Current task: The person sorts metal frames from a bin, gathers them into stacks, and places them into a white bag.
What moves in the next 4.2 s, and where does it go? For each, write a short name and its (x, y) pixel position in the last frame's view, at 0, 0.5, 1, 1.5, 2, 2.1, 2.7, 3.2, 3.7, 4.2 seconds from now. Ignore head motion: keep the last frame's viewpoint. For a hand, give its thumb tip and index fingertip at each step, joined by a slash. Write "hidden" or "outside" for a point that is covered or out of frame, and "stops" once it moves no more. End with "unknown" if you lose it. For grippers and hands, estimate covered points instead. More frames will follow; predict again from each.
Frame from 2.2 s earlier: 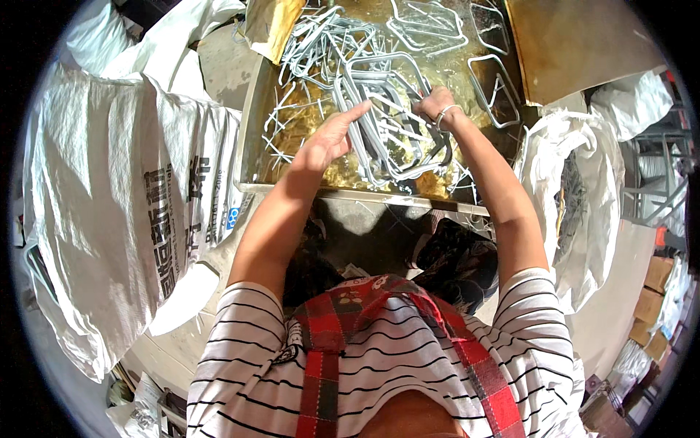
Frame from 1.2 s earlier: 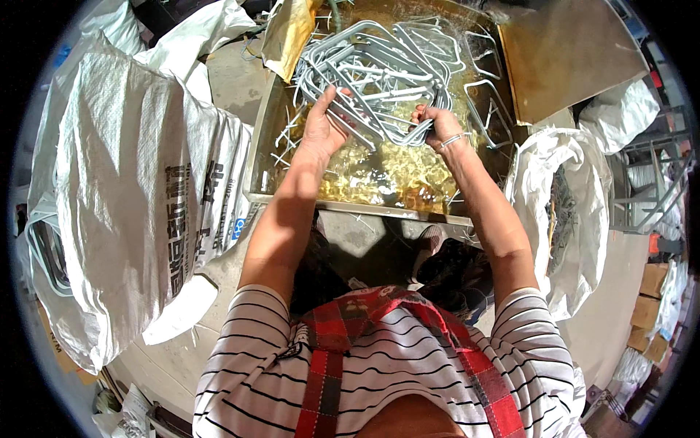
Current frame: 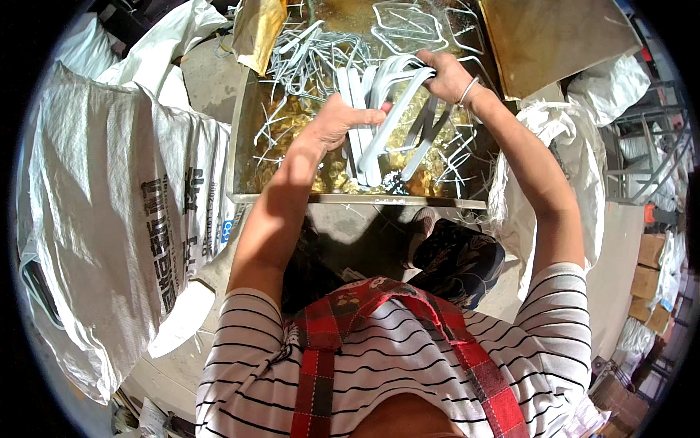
bundle of gray rectangular frames: (381, 115) (363, 124) (348, 93) (325, 76) (299, 84) (331, 78) (387, 103) (356, 127) (364, 122) hidden
small gray scrap sticks: hidden hidden hidden (435, 98) (551, 137) hidden hidden hidden hidden hidden
left hand: (384, 109)/(387, 96) (387, 105)/(389, 103) (309, 62)/(318, 67) (269, 63)/(278, 62) (326, 81)/(322, 74) (356, 94)/(350, 81) (380, 118)/(386, 110) (340, 82)/(348, 81) (318, 85)/(336, 81) unknown
right hand: (420, 77)/(413, 63) (385, 74)/(368, 47) (390, 145)/(360, 137) (418, 82)/(413, 98) (541, 149)/(546, 138) (553, 162)/(572, 144) (433, 95)/(427, 91) (390, 190)/(376, 169) (393, 115)/(392, 114) unknown

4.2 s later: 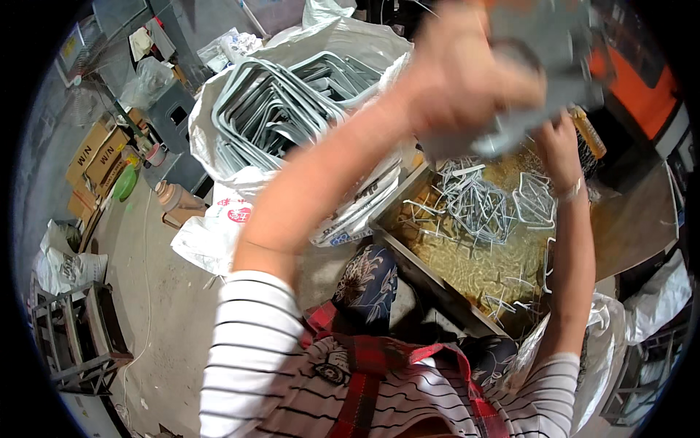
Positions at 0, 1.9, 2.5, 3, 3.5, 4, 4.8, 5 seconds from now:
bundle of gray rectangular frames: (481, 208) (481, 208) (473, 207) (478, 226) (473, 231) (490, 261) (487, 240) (495, 245)
right hand: (530, 119)/(532, 89) (517, 127)/(521, 129) (497, 225)/(503, 229) (493, 227)/(501, 232) (489, 237)/(501, 234) (508, 264)/(514, 262) (513, 267)/(504, 278) (510, 269)/(505, 273)

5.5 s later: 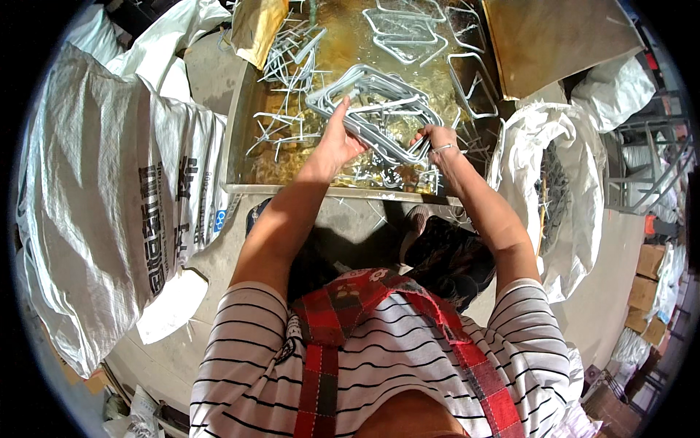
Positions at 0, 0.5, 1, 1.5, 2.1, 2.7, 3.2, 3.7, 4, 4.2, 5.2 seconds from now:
bundle of gray rectangular frames: (375, 113) (387, 107) (382, 109) (378, 106) (380, 96) (391, 100) (379, 100) (384, 111) (375, 108) (369, 108) (304, 77)
left hand: (346, 98)/(366, 111) (335, 108)/(359, 115) (336, 87)/(367, 90) (335, 90)/(357, 92) (329, 83)/(348, 83) (359, 92)/(365, 77) (314, 80)/(317, 83) (344, 85)/(341, 83) (374, 105)/(378, 91) (370, 104)/(381, 91) (297, 64)/(297, 55)
right hand: (422, 130)/(421, 130) (435, 132)/(435, 131) (420, 138)/(417, 139) (415, 120)/(407, 124) (412, 125)/(409, 126) (429, 134)/(426, 135) (456, 133)/(461, 135) (454, 88)/(444, 63) (401, 71)/(381, 49) (382, 59)/(370, 38) (418, 130)/(432, 90)

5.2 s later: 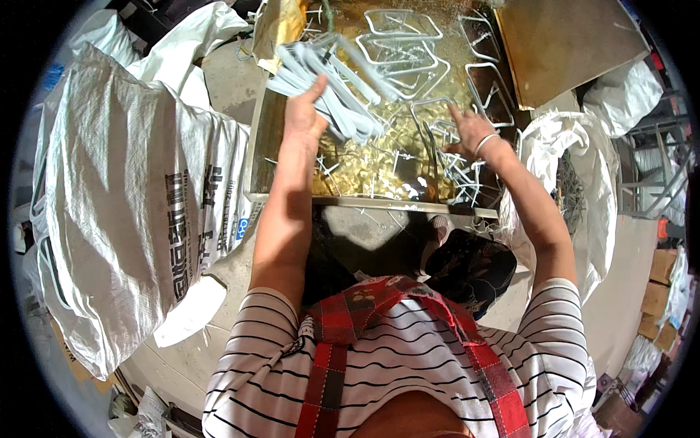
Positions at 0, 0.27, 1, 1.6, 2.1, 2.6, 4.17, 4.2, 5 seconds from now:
bundle of gray rectangular frames: (330, 90) (374, 85) (370, 126) (371, 134) (345, 120) (41, 157) hidden hidden hidden
bundle of gray rectangular frames: hidden hidden hidden hidden hidden hidden (439, 125) (441, 126) (362, 134)
left hand: (323, 77)/(321, 67) (389, 120)/(384, 101) (336, 82)/(355, 84) (347, 96)/(366, 87) (267, 111)/(299, 80) unknown
right hand: (439, 142)/(451, 102) (413, 50)/(398, 72) (399, 184)/(389, 171) (409, 109)/(412, 103) (381, 108)/(376, 105) unknown

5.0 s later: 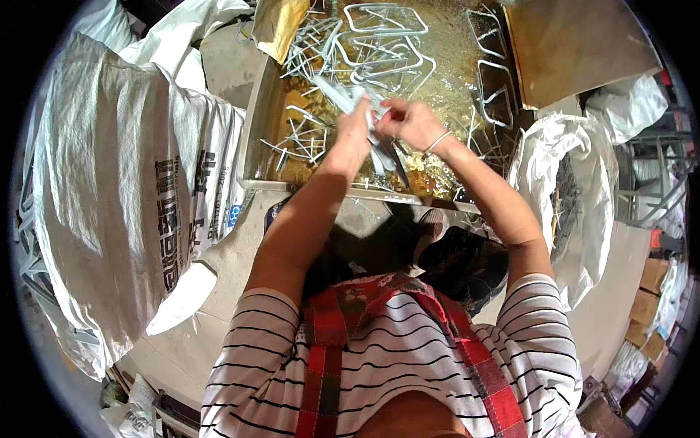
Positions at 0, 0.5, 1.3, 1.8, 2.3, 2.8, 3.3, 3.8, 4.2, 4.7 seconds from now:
bundle of gray rectangular frames: (366, 123) (361, 85) (311, 84) (366, 97) (301, 94) (322, 105) (301, 90) (286, 92) (302, 99) (383, 107)
left hand: (366, 95)/(371, 103) (323, 70)/(336, 87) (335, 76)/(336, 67) (365, 93)/(362, 83) (307, 74)/(301, 70) (341, 83)/(340, 86) (315, 76)/(310, 75) (294, 79)/(293, 77) (327, 85)/(319, 82) (379, 83)/(381, 84)
right hand: (388, 119)/(392, 106) (423, 95)/(412, 103) (474, 91)/(490, 74) (392, 56)/(391, 36) (389, 86)/(383, 78) (398, 70)/(404, 70) (411, 73)/(409, 61) (420, 129)/(407, 111) (449, 129)/(452, 127) (390, 133)/(392, 111)

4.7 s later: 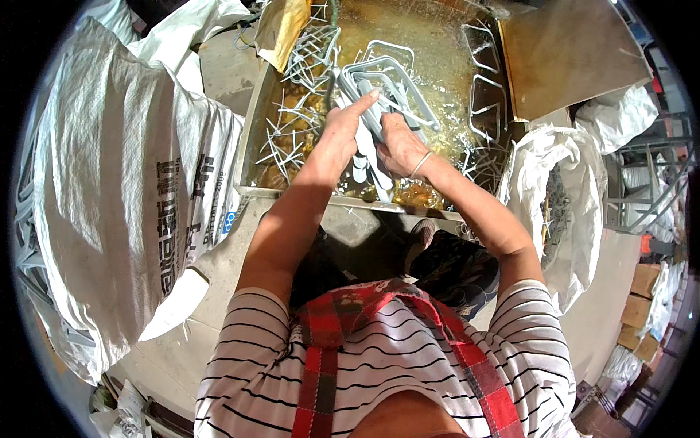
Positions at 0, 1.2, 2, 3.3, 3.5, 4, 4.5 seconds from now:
bundle of gray rectangular frames: (377, 120) (350, 89) (373, 111) (366, 110) (334, 98) (319, 90) (340, 94)
bunch of gray scrap sticks: hidden hidden hidden (478, 143) (498, 130) hidden hidden
left hand: (375, 97)/(376, 98) (281, 77)/(291, 73) (385, 116)/(382, 100) (308, 76)/(322, 81) (284, 70)/(294, 70) (258, 75)/(274, 73) (368, 111)/(356, 99)
right hand: (384, 145)/(387, 124) (425, 130)/(421, 131) (404, 79)/(398, 55) (466, 149)/(471, 150) (484, 120)/(479, 124) (393, 159)/(392, 161) (530, 153)/(540, 137)

